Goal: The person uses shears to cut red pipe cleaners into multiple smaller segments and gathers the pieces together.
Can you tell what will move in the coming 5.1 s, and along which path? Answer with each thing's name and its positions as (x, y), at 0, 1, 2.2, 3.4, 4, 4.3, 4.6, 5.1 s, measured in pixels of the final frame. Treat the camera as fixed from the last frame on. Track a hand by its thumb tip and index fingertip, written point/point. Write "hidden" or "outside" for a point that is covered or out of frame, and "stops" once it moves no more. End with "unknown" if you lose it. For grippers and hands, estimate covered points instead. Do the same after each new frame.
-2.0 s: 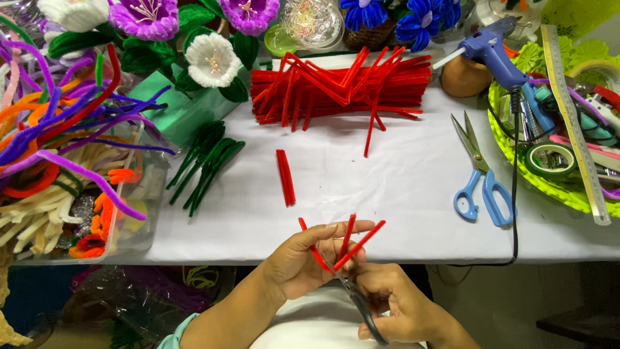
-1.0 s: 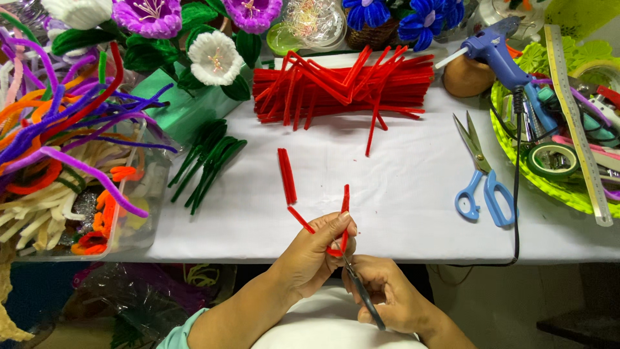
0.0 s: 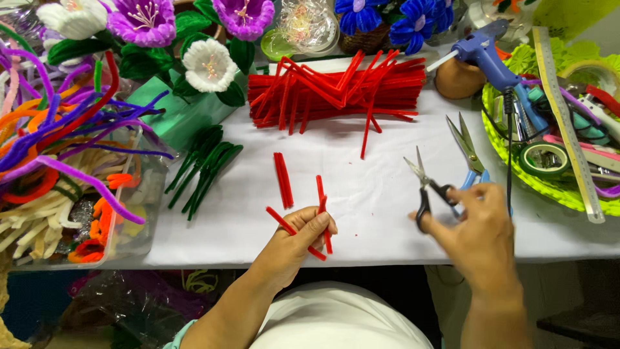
small black-handled scissors: (429, 189) (443, 179) stops
red pipe cleaner piece: (294, 233) (293, 240) (264, 230) (236, 201) (327, 193) (362, 142) (360, 169) (355, 186)
few short red pipe cleaner pieces: (324, 213) (311, 223) (279, 210) (282, 181) (306, 174) stops
left hand: (329, 215)/(334, 235) (326, 224)/(330, 242) (287, 201)/(295, 222) (243, 175)/(242, 156) (340, 189)/(347, 195) (360, 163)/(359, 137) (325, 88)/(332, 84) (325, 82)/(326, 83)
right hand: (417, 216)/(448, 192) (316, 206)/(314, 203) (276, 184)/(274, 173) (279, 172)/(273, 158) (324, 182)/(321, 171) (356, 133)/(354, 128) (354, 163)/(355, 146) (347, 181)/(347, 163)

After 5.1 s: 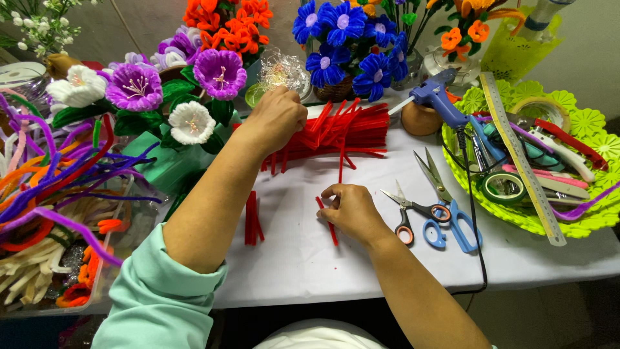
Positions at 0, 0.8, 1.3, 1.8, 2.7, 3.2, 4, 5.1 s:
small black-handled scissors: (411, 209) (411, 209) (412, 213) (419, 218) (355, 293) (355, 289) (351, 286) (354, 265)
bent red pipe cleaner: (305, 130) (303, 116) (281, 245) (288, 258) (302, 260) (306, 270) (317, 269) (291, 304)
left hand: (300, 127)/(300, 128) (311, 104)/(322, 96) (292, 225)/(301, 236) (303, 237)/(309, 241) (325, 238)/(325, 242) (338, 252)/(336, 258) (334, 252)/(332, 257) (335, 290)/(338, 266)
right hand: (323, 215)/(323, 198) (334, 191)/(336, 185) (412, 233)/(428, 212) (425, 234)/(436, 222) (363, 329)/(347, 325) (355, 324)/(348, 318) (345, 299)/(357, 318) (340, 290)/(349, 253)

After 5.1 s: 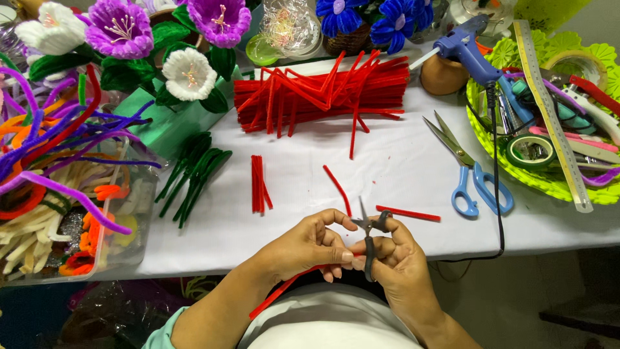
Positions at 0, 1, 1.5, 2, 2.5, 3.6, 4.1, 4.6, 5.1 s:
small black-handled scissors: (369, 233) (397, 286) (357, 263) (358, 261) (354, 253) (356, 249) (387, 268) (406, 203) (415, 195)
bent red pipe cleaner: (305, 271) (329, 208) (345, 225) (345, 227) (343, 227) (327, 255) (329, 218) (324, 190) (331, 189)
short red pipe cleaner piece: (409, 213) (409, 213) (409, 213) (409, 213) (409, 213) (409, 213) (409, 213) (409, 213) (392, 204)
left hand: (352, 258)/(353, 233) (331, 211)/(337, 198) (346, 229)/(340, 206) (346, 234)/(350, 221) (346, 228)/(348, 224) (344, 230)/(340, 233) (335, 194)/(334, 178) (324, 168)/(313, 141) (336, 194)/(333, 173)
right hand: (355, 258)/(365, 221) (385, 311)/(381, 290) (348, 288)/(347, 291) (350, 282)/(360, 291) (348, 271)/(363, 287) (357, 272)/(373, 280) (368, 284)/(372, 254) (408, 219)/(417, 193) (410, 214)/(425, 191)

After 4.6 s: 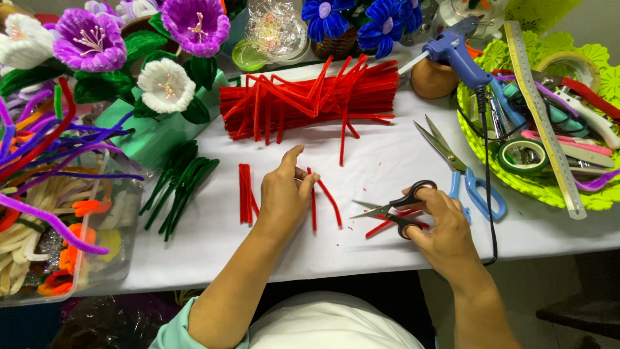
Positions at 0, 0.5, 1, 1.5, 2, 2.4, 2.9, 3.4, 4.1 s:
small black-handled scissors: (397, 210) (407, 202) (401, 211) (335, 188) (378, 186) (389, 191) (385, 191) (382, 193) (392, 192)
short red pipe cleaner piece: (399, 219) (383, 212) (378, 213) (335, 199) hidden hidden hidden hidden hidden
short red pipe cleaner piece: (389, 223) (387, 215) (380, 215) (336, 200) hidden hidden hidden hidden hidden
bent red pipe cleaner: hidden hidden hidden hidden hidden (308, 97) (288, 68) (301, 92) (279, 63)
left hand: (314, 176)/(301, 149) (325, 203)/(322, 181) (339, 225)/(337, 206) (323, 230)/(323, 208) (290, 168)/(294, 155) (303, 117)/(303, 104) (292, 72)/(285, 63) (303, 94)/(296, 94) (276, 63)/(281, 60)
right hand: (400, 226)/(409, 201) (402, 221)/(416, 198) (399, 236)/(419, 211) (348, 210)/(354, 185) (360, 202)/(375, 187) (368, 208)/(385, 192) (369, 212)/(384, 195) stops

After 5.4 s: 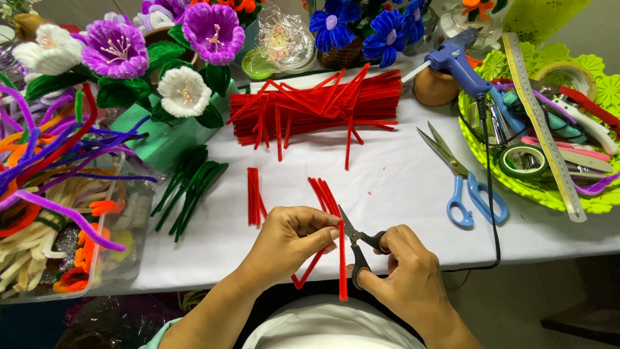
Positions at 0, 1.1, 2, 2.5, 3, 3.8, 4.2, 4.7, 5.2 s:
small black-handled scissors: (359, 244) (356, 247) (424, 194) (420, 187) stops
bunch of red pipe cleaner segments: (325, 197) (325, 197) (325, 197) (325, 197) (325, 197) (323, 195) (294, 201) (267, 194) (275, 188)
bent red pipe cleaner: (327, 248) (308, 266) (290, 255) (310, 208) (309, 228) (205, 270) (240, 227) (234, 221) (297, 204)
left hand: (339, 232)/(343, 227) (335, 238)/(329, 243) (297, 222)/(293, 224) (318, 180)/(315, 177) (312, 201)/(305, 199) (208, 238)/(211, 238) (234, 194)/(240, 200) (221, 189)/(228, 195) (288, 180)/(286, 179)
right hand: (366, 272)/(382, 258) (363, 263)/(384, 259) (426, 224)/(454, 182) (408, 212)/(402, 206) (327, 211)/(332, 221) (325, 206)/(336, 199) (299, 196)/(297, 191) (271, 188)/(267, 185) (295, 232)/(294, 226)

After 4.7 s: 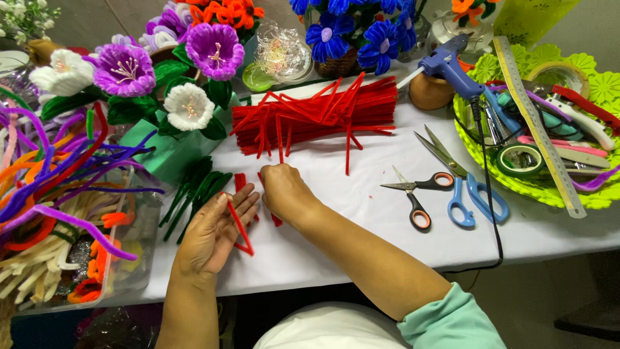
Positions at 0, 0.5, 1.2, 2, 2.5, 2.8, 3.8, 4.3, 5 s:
small black-handled scissors: (418, 191) (418, 191) (418, 191) (410, 200) (412, 205) (404, 205) (348, 263) (355, 258) (353, 261)
bent red pipe cleaner: (239, 226) (299, 208) (357, 206) (309, 209) (307, 210) (309, 213) (323, 233) (330, 249) (329, 261)
left hand: (227, 195)/(233, 201) (290, 184)/(289, 184) (349, 226)/(348, 226) (304, 208)/(308, 210) (306, 210)/(309, 210) (310, 212)/(310, 214) (327, 230)/(320, 239) (336, 241)/(331, 242) (336, 254)/(334, 257)
right hand: (274, 193)/(271, 191) (298, 234)/(297, 229) (350, 200)/(347, 205) (420, 212)/(427, 191) (429, 221)/(434, 214) (411, 226)/(424, 219) (355, 297)/(349, 300) (361, 295)/(360, 301) (386, 282)/(358, 303)

